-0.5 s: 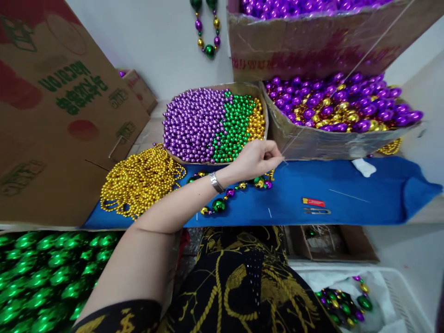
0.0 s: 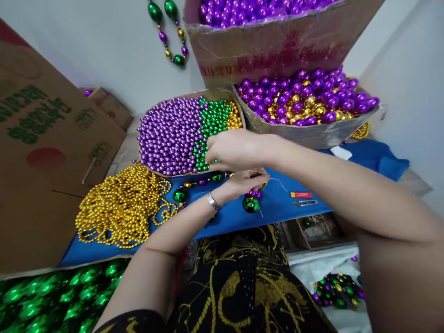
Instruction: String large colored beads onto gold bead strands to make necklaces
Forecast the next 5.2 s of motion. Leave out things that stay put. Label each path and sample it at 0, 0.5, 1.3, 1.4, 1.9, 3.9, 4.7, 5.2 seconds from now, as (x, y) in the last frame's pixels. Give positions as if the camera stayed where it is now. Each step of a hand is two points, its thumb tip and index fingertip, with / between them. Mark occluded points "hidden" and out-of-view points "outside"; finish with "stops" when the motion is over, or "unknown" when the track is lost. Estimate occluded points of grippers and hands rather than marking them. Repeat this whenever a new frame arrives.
loose white thread piece: (277, 181) (290, 162) stops
left hand: (271, 179)/(265, 185) (260, 178)/(259, 178) (252, 177)/(251, 178) (253, 181)/(254, 183) (248, 177)/(253, 175) unknown
right hand: (212, 166)/(216, 161) (262, 183)/(260, 185) (253, 191)/(255, 193) (259, 180)/(255, 179) (250, 179)/(250, 184) unknown

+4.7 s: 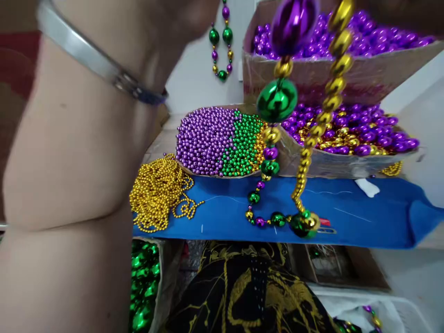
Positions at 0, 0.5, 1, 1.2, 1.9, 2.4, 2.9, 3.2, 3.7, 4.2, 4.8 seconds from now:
purple, green and gold bead necklace: hidden (273, 203) (281, 206) (278, 211) (283, 194) (272, 190) (275, 194) (276, 196) (274, 194) (267, 192) (264, 195)

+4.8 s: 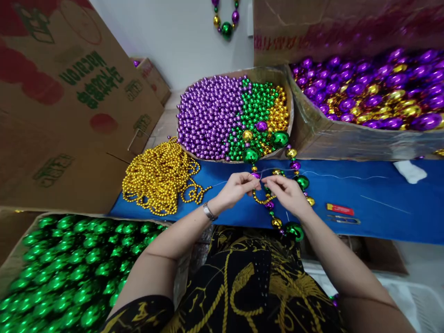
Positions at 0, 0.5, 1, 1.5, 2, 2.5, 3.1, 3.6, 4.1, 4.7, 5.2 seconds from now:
purple, green and gold bead necklace: (279, 183) (278, 181) (276, 182) (276, 182) (274, 181) (273, 184) (269, 183) (270, 187) (273, 183) stops
left hand: (264, 182)/(259, 187) (264, 186)/(261, 190) (254, 195)/(252, 197) (251, 189)/(247, 184) (243, 191)/(250, 192) (244, 190)/(245, 194) (237, 191)/(234, 198) (250, 189)/(249, 191) (243, 184)/(245, 188) (246, 186)/(245, 190) (236, 184)/(239, 184)
right hand: (267, 182)/(262, 174) (265, 178)/(264, 180) (262, 191)/(260, 192) (256, 187)/(253, 188) (254, 187)/(256, 189) (259, 185)/(261, 187) (261, 175)/(268, 185) (244, 178)/(242, 179) (248, 187)/(243, 186) (241, 192)/(242, 193) (242, 189)/(247, 190)

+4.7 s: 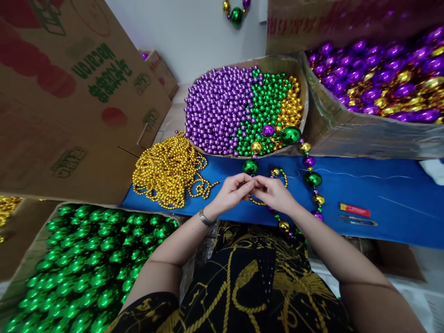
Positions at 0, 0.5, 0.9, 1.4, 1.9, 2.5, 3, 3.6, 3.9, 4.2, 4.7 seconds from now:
purple, green and gold bead necklace: (284, 180) (283, 179) (283, 182) (282, 182) (285, 181) (296, 183) stops
metal thread snips: (358, 221) (358, 221) (358, 221) (358, 221) (358, 221) (358, 221) (358, 221) (362, 216) (310, 200) (304, 197) (342, 213)
left hand: (257, 182)/(255, 187) (246, 180)/(248, 180) (250, 180)/(252, 181) (249, 180)/(248, 187) (259, 183)/(259, 189) (286, 190)/(289, 185) (291, 206)/(305, 204) (295, 203)/(305, 183) (294, 205)/(306, 183) (296, 205)/(307, 184) (292, 203)/(303, 179)
right hand: (250, 189)/(250, 190) (251, 185)/(256, 187) (261, 183)/(266, 185) (275, 169)/(278, 164) (264, 192)/(263, 190) (284, 188)/(279, 191) (331, 179)/(322, 179) (364, 219)/(354, 214) (318, 202)/(308, 203) (305, 197)/(299, 203) (346, 216)/(342, 210)

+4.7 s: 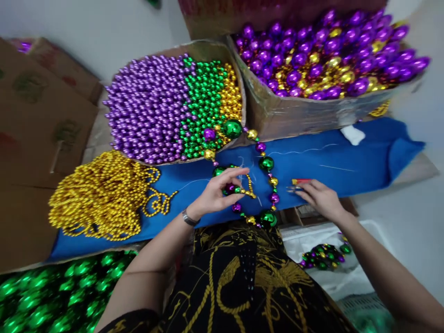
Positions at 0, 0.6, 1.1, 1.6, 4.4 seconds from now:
purple, green and gold bead necklace: (243, 176) (247, 174) (245, 179) (243, 178) (353, 272)
red lighter: (302, 181) (300, 179) (265, 179) (261, 180) (309, 174)
right hand: (298, 191)/(296, 185) (304, 182)/(296, 177) (255, 182)/(261, 182) (253, 183)/(257, 180) (369, 267)/(370, 281)

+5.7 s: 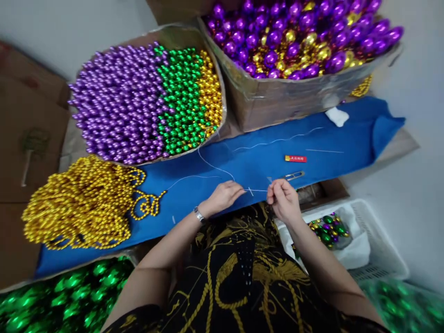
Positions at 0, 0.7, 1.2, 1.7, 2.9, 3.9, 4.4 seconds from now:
long thin beading needle: (325, 151) (321, 151) (247, 208) (233, 189) (214, 171) stops
gold bead strand with white thread end: (173, 185) (163, 193) (170, 191) (175, 187) (191, 188) (186, 190) (186, 190)
left hand: (247, 192)/(245, 193) (216, 183)/(212, 171) (242, 182)/(245, 182) (229, 178)/(231, 178) (203, 188)/(205, 191) (200, 186)/(203, 190) (199, 185)/(201, 187)
right hand: (278, 185)/(274, 189) (325, 154)/(320, 150) (250, 203)/(243, 205) (242, 192)/(240, 186) (219, 164)/(220, 161) (205, 180)/(200, 175) (211, 182)/(210, 183)

